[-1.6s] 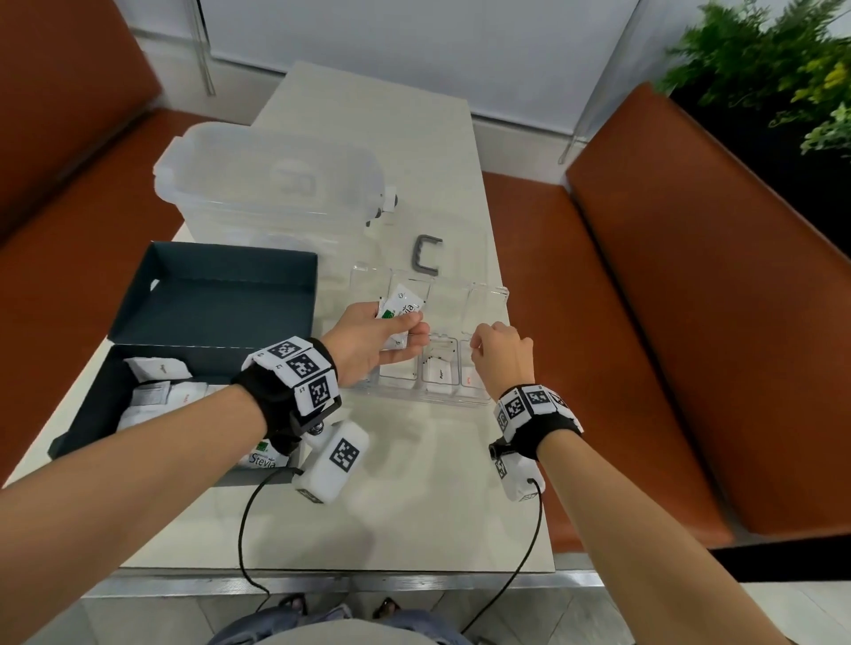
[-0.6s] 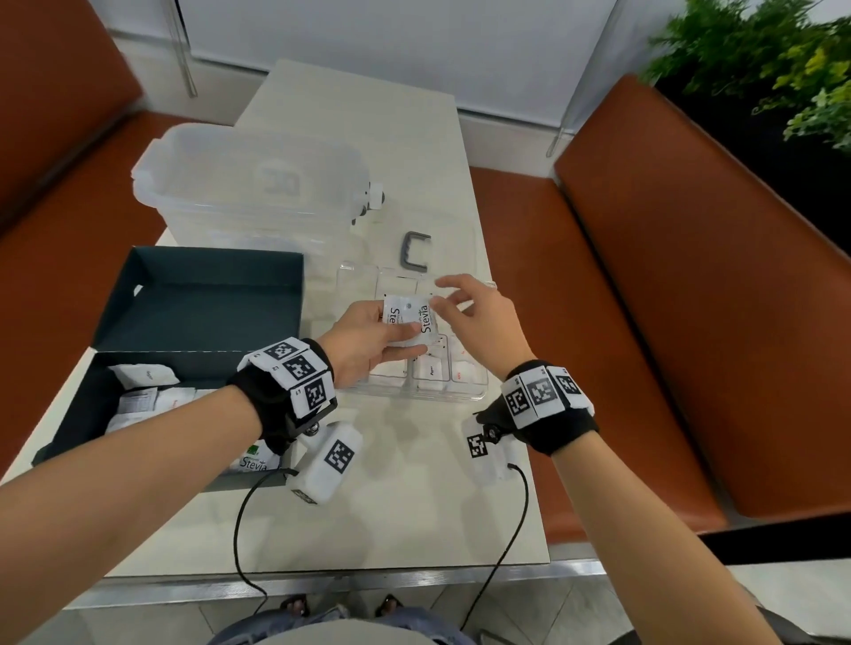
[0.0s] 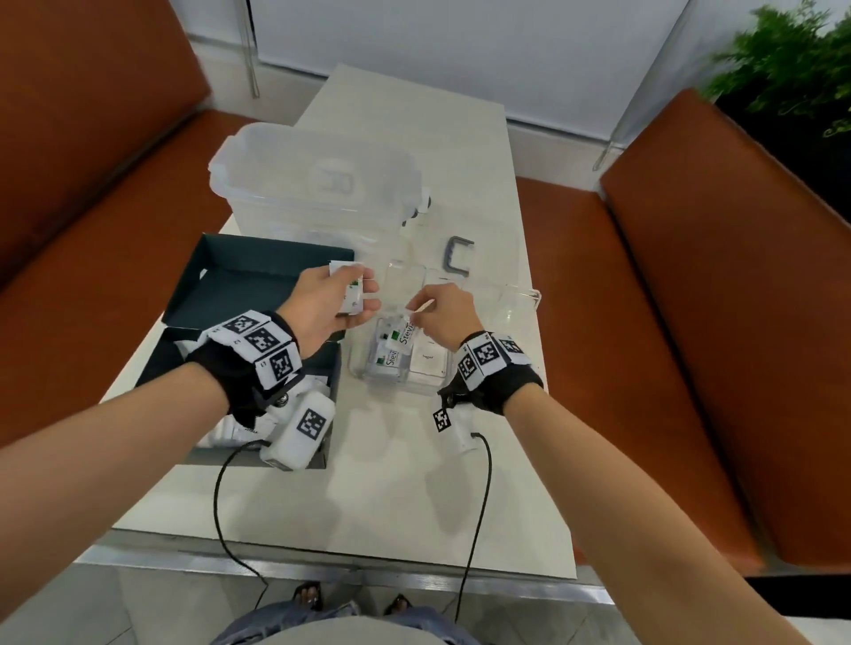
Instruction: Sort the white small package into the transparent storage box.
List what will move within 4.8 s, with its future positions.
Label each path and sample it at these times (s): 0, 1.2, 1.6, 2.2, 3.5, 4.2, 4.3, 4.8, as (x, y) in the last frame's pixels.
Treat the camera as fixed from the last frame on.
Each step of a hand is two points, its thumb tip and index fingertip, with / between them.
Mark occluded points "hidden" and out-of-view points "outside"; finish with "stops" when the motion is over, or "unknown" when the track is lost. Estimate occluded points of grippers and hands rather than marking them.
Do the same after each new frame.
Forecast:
white and green Stevia packet: (400, 334) (389, 351) (389, 351) hidden hidden hidden hidden hidden
white and green Stevia packet: (350, 287) (377, 289) (391, 297) (387, 344) stops
left hand: (362, 266)/(373, 275) (381, 315)/(385, 292) (376, 307)/(376, 283) (368, 327)/(379, 309) (382, 367)/(393, 354) (174, 349)/(167, 315) (155, 357)/(155, 350) (158, 366)/(155, 359)
right hand: (416, 316)/(411, 312) (401, 270)/(396, 274) (404, 289)/(404, 287) (404, 317)/(401, 311) (404, 298)/(397, 299) (217, 418)/(224, 381) (205, 425)/(222, 391) (187, 419)/(198, 406)

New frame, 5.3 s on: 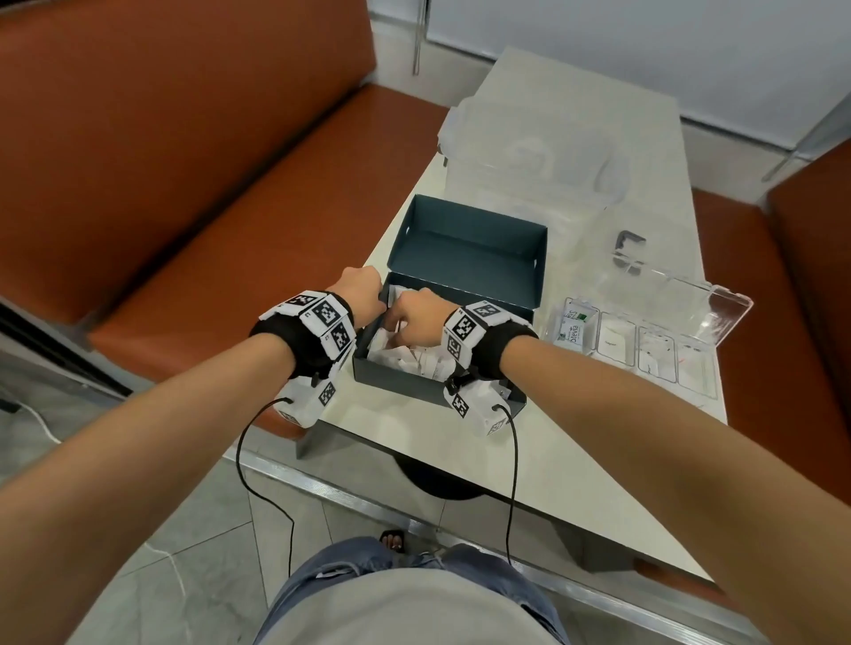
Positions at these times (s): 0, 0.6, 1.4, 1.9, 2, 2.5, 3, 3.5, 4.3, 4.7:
bunch of small white packets: (403, 348) (470, 291) (514, 275) (545, 266) (552, 263) (584, 272) (594, 280) (590, 277) (617, 293) (611, 297)
small white packet with dark print: hidden hidden hidden hidden hidden (702, 277) (685, 351) (680, 360) stops
left hand: (381, 303)/(373, 299) (400, 257)/(397, 245) (543, 241)/(560, 257) (570, 237)/(580, 237) (573, 235)/(581, 236) (612, 249)/(619, 251) (624, 257)/(625, 257) (619, 254)/(622, 255) (648, 256)/(655, 271) (640, 264)/(647, 280)
right hand: (392, 339)/(387, 333) (474, 276)/(474, 280) (522, 252)/(517, 258) (568, 254)/(565, 260) (582, 254)/(577, 258) (691, 277)/(685, 271) (681, 339)/(674, 341) (675, 345)/(670, 344) (643, 285)/(651, 273) (695, 294)/(699, 285)

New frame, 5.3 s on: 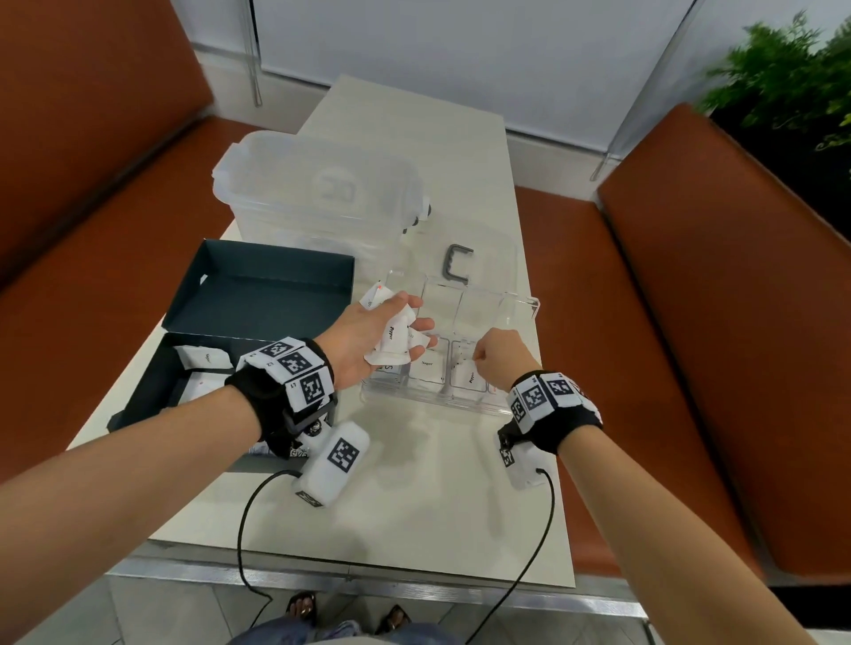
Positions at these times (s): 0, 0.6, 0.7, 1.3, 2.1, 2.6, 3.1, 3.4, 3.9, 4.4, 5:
bunch of small white packets: (394, 327) (388, 328) (388, 328) (400, 328) (402, 333) (398, 333) (402, 331) (404, 333) (391, 309) (382, 297) (376, 317)
small white packet with dark print: hidden hidden hidden (407, 323) (469, 324) (466, 373) hidden hidden hidden hidden hidden
white paper sachet: hidden hidden hidden hidden (398, 347) (396, 349) (404, 335) (412, 336) (442, 308) (437, 349) (421, 356)
left hand: (409, 294)/(423, 304) (402, 292)/(419, 302) (402, 292)/(418, 302) (407, 286)/(411, 304) (413, 298)/(427, 314) (409, 297)/(422, 314) (403, 290)/(427, 315) (410, 296)/(432, 306) (422, 311)/(420, 318) (409, 305)/(405, 312) (400, 289)/(405, 311)
right hand: (488, 357)/(478, 362) (474, 368)/(474, 363) (477, 372)/(472, 370) (390, 331)/(408, 303) (487, 316)/(483, 313) (484, 357)/(478, 363) (387, 353)/(402, 314) (419, 323)/(430, 327) (431, 321)/(445, 319) (448, 342)/(452, 337) (435, 374)/(433, 360)

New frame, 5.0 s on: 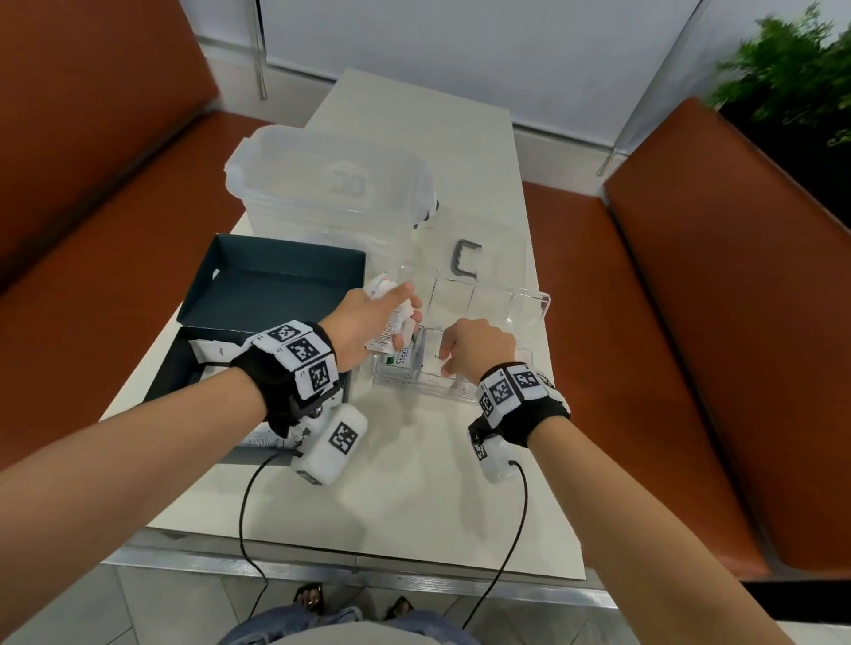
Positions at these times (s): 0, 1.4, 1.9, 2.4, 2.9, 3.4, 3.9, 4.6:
bunch of small white packets: (390, 313) (404, 301) (357, 282) (339, 297) (343, 301) (350, 304) (391, 320) (416, 306)
white and green Stevia packet: hidden (449, 300) (414, 312) (394, 347) (391, 349) (397, 359) stops
small white packet with red print: hidden hidden hidden hidden hidden (348, 307) (396, 322) (459, 305)
left hand: (413, 285)/(418, 306) (438, 300)/(435, 305) (394, 283)/(388, 288) (370, 292)/(362, 299) (373, 294)/(368, 306) (331, 247)/(380, 296) (398, 278)/(419, 304) (447, 303)/(451, 305)
right hand: (446, 369)/(444, 355) (446, 316)/(447, 309) (426, 299)/(421, 294) (405, 342)/(410, 329) (412, 349)/(404, 340) (407, 339)/(403, 336) (393, 303)/(403, 297) (472, 297)/(474, 289)

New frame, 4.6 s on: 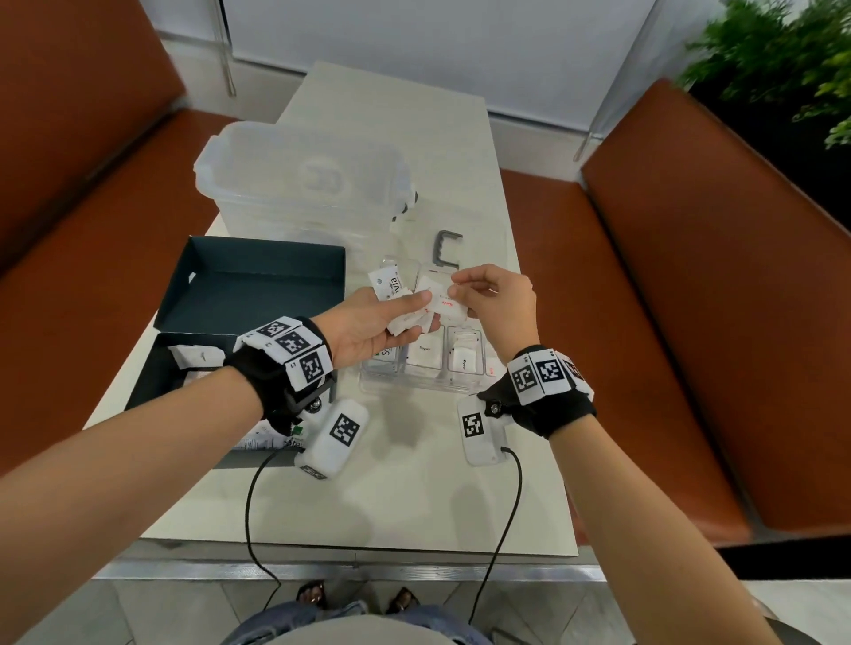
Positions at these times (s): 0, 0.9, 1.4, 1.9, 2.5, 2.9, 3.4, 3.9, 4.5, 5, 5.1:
bunch of small white packets: (398, 299) (402, 301) (423, 306) (414, 309) (446, 307) (431, 314) (416, 314) (415, 314) (415, 318) (426, 308) (429, 308)
small white packet with red print: (440, 295) (435, 309) (505, 358) (503, 344) (502, 362) (502, 362) hidden hidden hidden hidden hidden
small white packet with red print: hidden hidden hidden hidden (475, 313) (508, 320) (500, 353) stops
left hand: (429, 294)/(433, 296) (432, 297)/(430, 302) (453, 293)/(450, 319) (442, 294)/(441, 320) (473, 308)/(471, 310) (456, 308)/(457, 320) (441, 305)/(444, 320) (440, 305)/(444, 319) (431, 292)/(446, 320) (431, 291)/(447, 302) (434, 295)/(449, 306)
right hand: (453, 287)/(455, 279) (449, 292)/(442, 285) (526, 342)/(519, 349) (523, 320)/(518, 317) (492, 297)/(485, 282) (514, 307)/(509, 306) (503, 332)/(501, 336) (505, 335)/(506, 338) (487, 309)/(486, 308) (462, 308)/(465, 303) (472, 305)/(472, 299)

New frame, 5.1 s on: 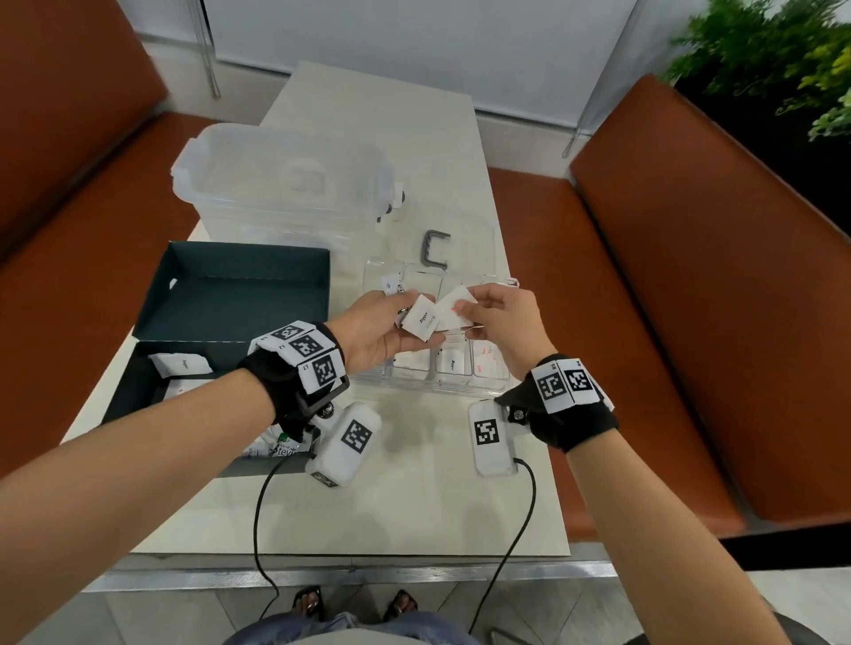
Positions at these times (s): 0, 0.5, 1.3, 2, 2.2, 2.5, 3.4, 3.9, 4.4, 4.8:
small white packet with red print: (453, 307) (466, 295) (476, 329) (486, 356) (484, 358) (486, 358) (486, 358) hidden hidden hidden
small white packet with dark print: (422, 318) (419, 322) (433, 342) (421, 328) (423, 329) (424, 329) (446, 302) (455, 351) (448, 358) (450, 360)
white and green Stevia packet: hidden (400, 289) (420, 303) (407, 295) (409, 298) (409, 299) (409, 286) (389, 298) (379, 301) (389, 305)
left hand: (419, 296)/(435, 307) (434, 314)/(441, 301) (447, 334)/(459, 319) (430, 321)/(442, 310) (432, 323)/(445, 312) (434, 324)/(445, 314) (427, 287)/(441, 302) (405, 289)/(424, 304) (394, 293)/(415, 307) (404, 300)/(425, 319)
right hand: (457, 305)/(458, 300) (491, 285)/(485, 281) (485, 307)/(485, 297) (500, 329)/(486, 331) (501, 338)/(490, 339) (501, 334)/(492, 338) (456, 290)/(460, 291) (463, 323)/(448, 336) (459, 353)/(448, 345) (446, 321)/(445, 321)

